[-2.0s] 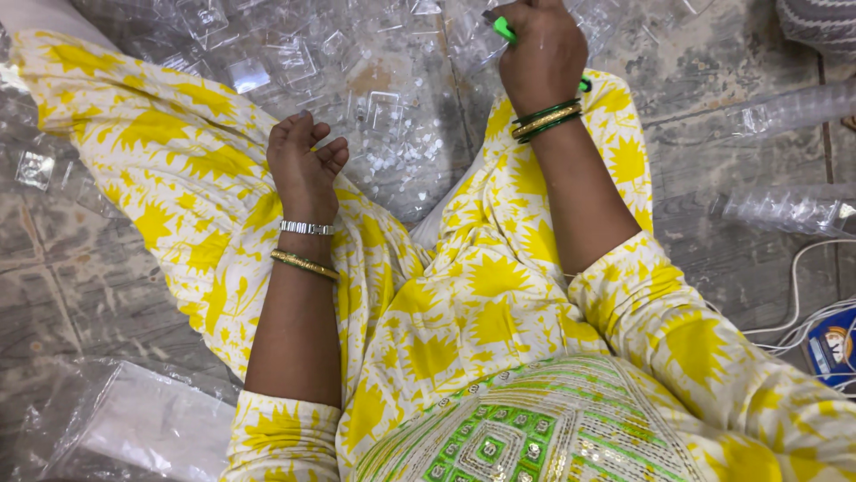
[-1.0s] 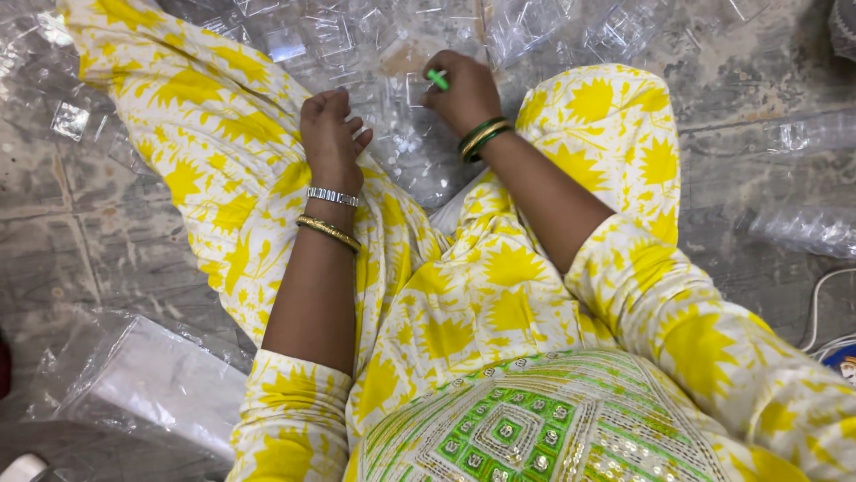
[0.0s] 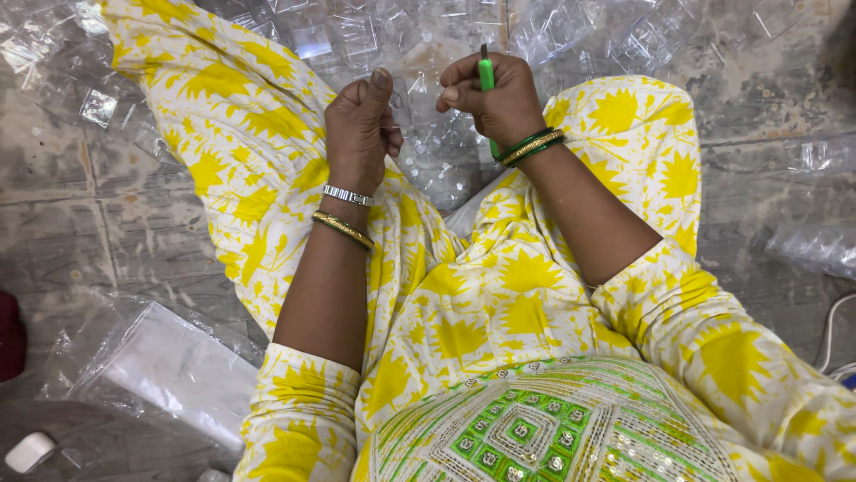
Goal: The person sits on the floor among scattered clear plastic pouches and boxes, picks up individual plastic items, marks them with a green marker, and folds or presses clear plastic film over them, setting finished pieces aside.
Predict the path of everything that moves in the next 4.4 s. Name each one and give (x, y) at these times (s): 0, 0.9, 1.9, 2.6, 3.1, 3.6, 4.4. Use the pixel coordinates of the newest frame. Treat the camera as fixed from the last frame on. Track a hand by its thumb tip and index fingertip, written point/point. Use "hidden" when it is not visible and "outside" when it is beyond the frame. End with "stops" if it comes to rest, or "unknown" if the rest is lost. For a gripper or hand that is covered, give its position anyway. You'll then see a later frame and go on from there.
green-handled cutter: (487, 76) (478, 84) (501, 69) (488, 62) (474, 89) (475, 85) hidden
clear plastic box: (417, 104) (431, 105) (449, 104) (434, 94) (399, 110) (389, 110) (369, 109)
left hand: (378, 70)/(380, 111) (419, 92)/(410, 102) (423, 57)/(445, 93) (410, 53)/(411, 82) (357, 75)/(365, 91) (348, 79)/(357, 102) (339, 86)/(349, 104)
right hand: (445, 93)/(450, 81) (444, 89)/(445, 91) (464, 65)/(462, 58) (451, 73)/(455, 78) (437, 99)/(440, 108) (440, 91)/(445, 105) (421, 119)/(432, 131)

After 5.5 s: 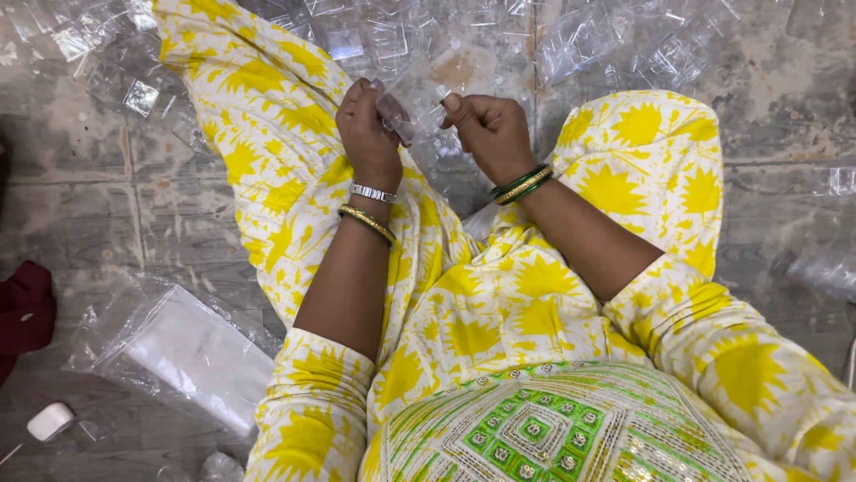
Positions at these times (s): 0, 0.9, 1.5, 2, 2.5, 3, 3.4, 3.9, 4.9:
green-handled cutter: hidden (493, 132) (518, 87) (489, 100) (496, 123) (638, 30) (633, 31) (627, 33) (456, 68)
clear plastic box: (412, 111) (433, 101) (452, 91) (443, 87) (442, 118) hidden hidden hidden hidden
left hand: (373, 83)/(381, 106) (391, 81)/(397, 100) (421, 78)/(424, 100) (402, 69)/(410, 90) (392, 78)/(402, 95) (378, 75)/(398, 87) (384, 81)/(384, 90) (377, 84)/(370, 88) (395, 82)/(382, 79)
right hand: (449, 100)/(443, 130) (477, 85)/(470, 123) (476, 81)/(480, 91) (491, 75)/(475, 107) (498, 79)/(477, 116) (622, 10)/(620, 13) (648, 64)/(648, 66) (592, 34)/(600, 39) (442, 66)/(455, 31)

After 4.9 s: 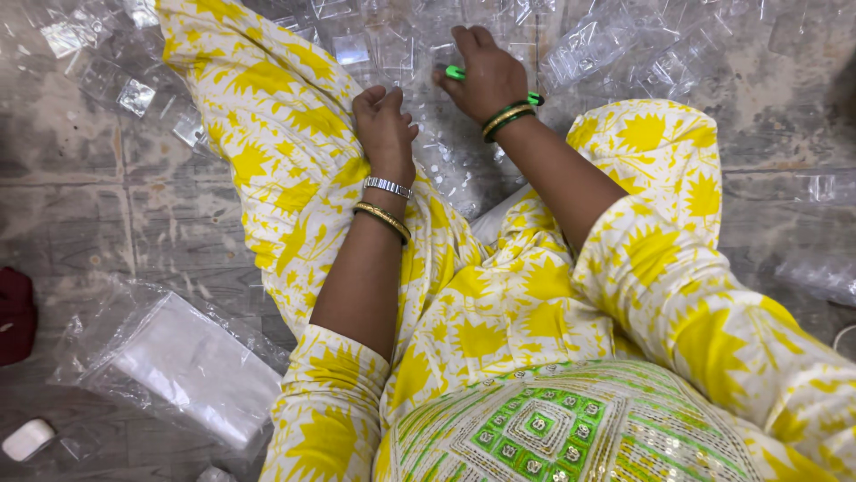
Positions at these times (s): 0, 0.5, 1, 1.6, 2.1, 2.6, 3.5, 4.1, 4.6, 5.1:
green-handled cutter: (457, 74) (519, 57) (506, 102) (479, 105) (518, 74) (500, 84) (519, 72) (496, 91) stops
clear plastic box: hidden (465, 85) (432, 112) (441, 118) (446, 122) (451, 111) (448, 83) (428, 102) (441, 109) (431, 107)
left hand: (397, 86)/(383, 84) (407, 83)/(402, 85) (378, 76)/(429, 97) (392, 82)/(456, 102) (408, 73)/(449, 104) (437, 113)/(445, 110) (409, 82)/(431, 87) (382, 81)/(413, 111) (422, 84)/(422, 106) (400, 74)/(406, 103)
right hand: (444, 72)/(457, 37) (490, 64)/(493, 63) (470, 115)/(465, 91) (463, 114)/(468, 83) (482, 73)/(479, 57) (465, 97)/(478, 92) (486, 69)/(490, 80) (461, 103)/(468, 95) (465, 97)/(465, 90) (460, 101)/(465, 108)

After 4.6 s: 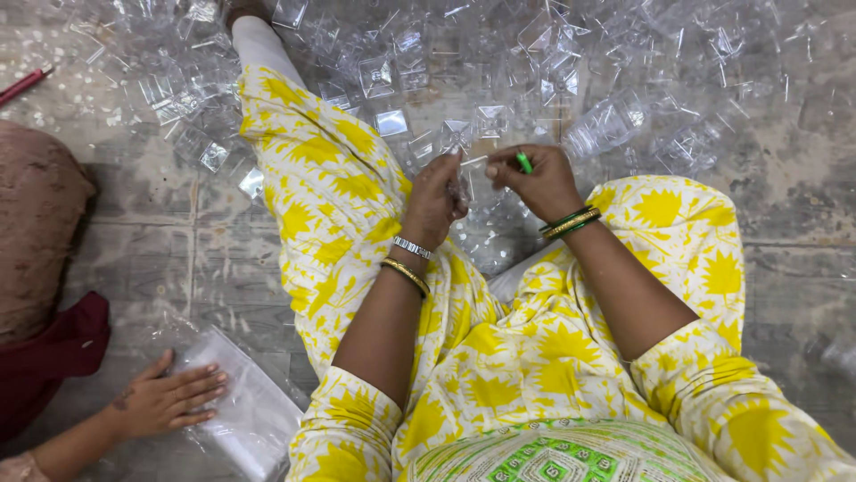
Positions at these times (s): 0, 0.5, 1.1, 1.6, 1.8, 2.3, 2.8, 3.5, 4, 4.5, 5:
green-handled cutter: (524, 163) (521, 163) (516, 163) (497, 165) (501, 164) (499, 165) (498, 165) (483, 173) (530, 159) (524, 156) (490, 171)
clear plastic box: (469, 177) (460, 175) (447, 177) (456, 187) (457, 188) (458, 188) (454, 181) (444, 162) (474, 174) (466, 182) (443, 172)
left hand: (453, 155)/(452, 174) (433, 146)/(437, 170) (426, 154)/(440, 170) (441, 156)/(449, 178) (445, 158)/(450, 182) (447, 163)/(453, 178) (437, 163)/(440, 176) (407, 150)/(424, 165) (443, 149)/(446, 154) (434, 154)/(445, 173) (405, 150)/(422, 166)
right hand: (492, 167)/(492, 160) (488, 170)/(492, 176) (518, 140)/(499, 161) (502, 152)/(493, 178) (507, 147)/(497, 171) (506, 150)/(501, 174) (504, 150)/(495, 177) (485, 157)/(481, 190) (495, 161)/(502, 167) (483, 164)/(496, 173) (499, 155)/(487, 189)

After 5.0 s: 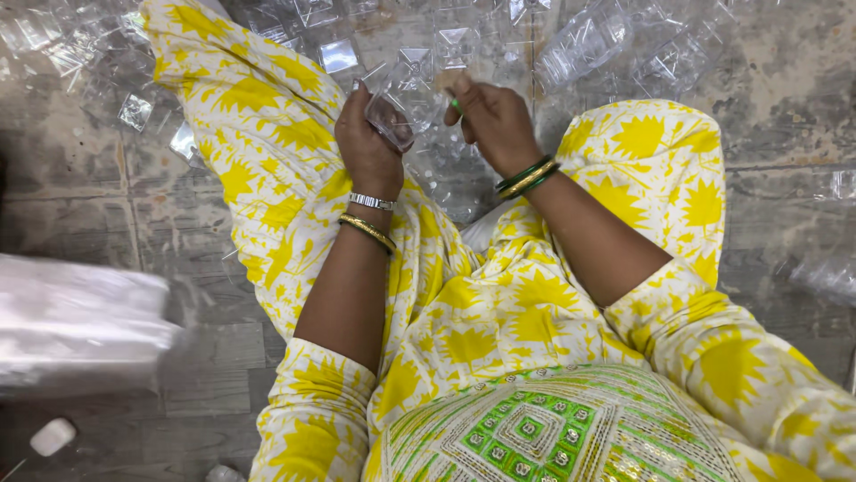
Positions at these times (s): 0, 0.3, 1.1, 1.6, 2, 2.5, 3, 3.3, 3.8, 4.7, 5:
green-handled cutter: (456, 104) hidden hidden (463, 81) (486, 74) (490, 101) (466, 113) (454, 119) (458, 113) (499, 100) (494, 98)
clear plastic box: (455, 46) (455, 46) (455, 46) (454, 49) (437, 95) (421, 123) (416, 120) (408, 107) (416, 111) (447, 130) (435, 131)
left hand: (358, 85)/(380, 104) (340, 89)/(364, 111) (376, 81)/(394, 88) (383, 94)/(382, 96) (392, 87)/(400, 94) (396, 83)/(417, 104) (379, 88)/(396, 98) (361, 87)/(378, 108) (369, 89)/(386, 104) (444, 119)/(439, 117) (409, 96)/(410, 113)
right hand: (465, 85)/(455, 126) (423, 137)/(423, 158) unknown

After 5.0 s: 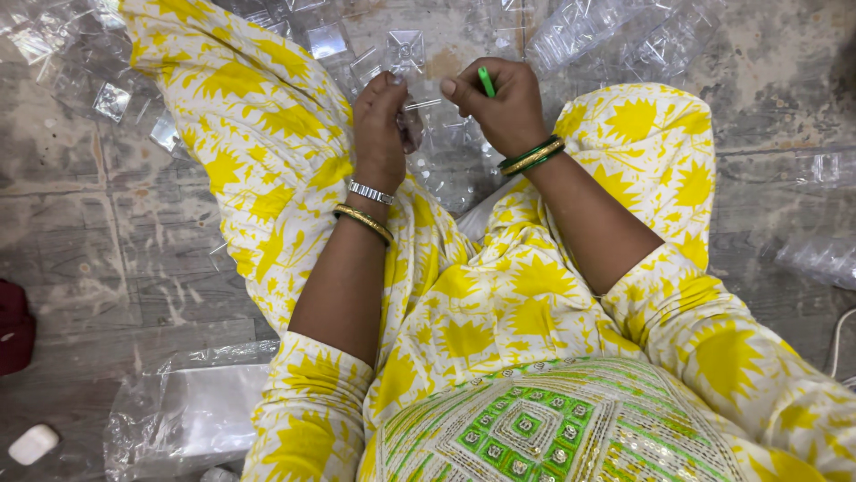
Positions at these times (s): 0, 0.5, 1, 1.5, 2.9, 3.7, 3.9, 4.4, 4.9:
green-handled cutter: (487, 83) (456, 97) (459, 101) (622, 34) (442, 90) (460, 94) (459, 92) (447, 86) (445, 86)
clear plastic box: (427, 118) (401, 107) (397, 98) hidden hidden hidden hidden hidden hidden
clear plastic box: (405, 50) (405, 50) (405, 50) (405, 50) (421, 73) (429, 103) (426, 103) (393, 99) (398, 88)
left hand: (399, 81)/(401, 99) (361, 76)/(366, 86) (350, 74)/(358, 92) (353, 69)/(374, 75) (356, 77)/(361, 83) (379, 64)/(410, 84) (377, 61)/(413, 95) (352, 70)/(381, 80) (348, 73)/(362, 72)
right hand: (445, 85)/(457, 98) (459, 75)/(445, 107) (432, 93)/(438, 120) (605, 26)/(612, 35) (445, 89)/(440, 78) (424, 113)/(439, 118) (426, 115)/(443, 117) (450, 79)/(454, 101) (448, 78)/(450, 104)

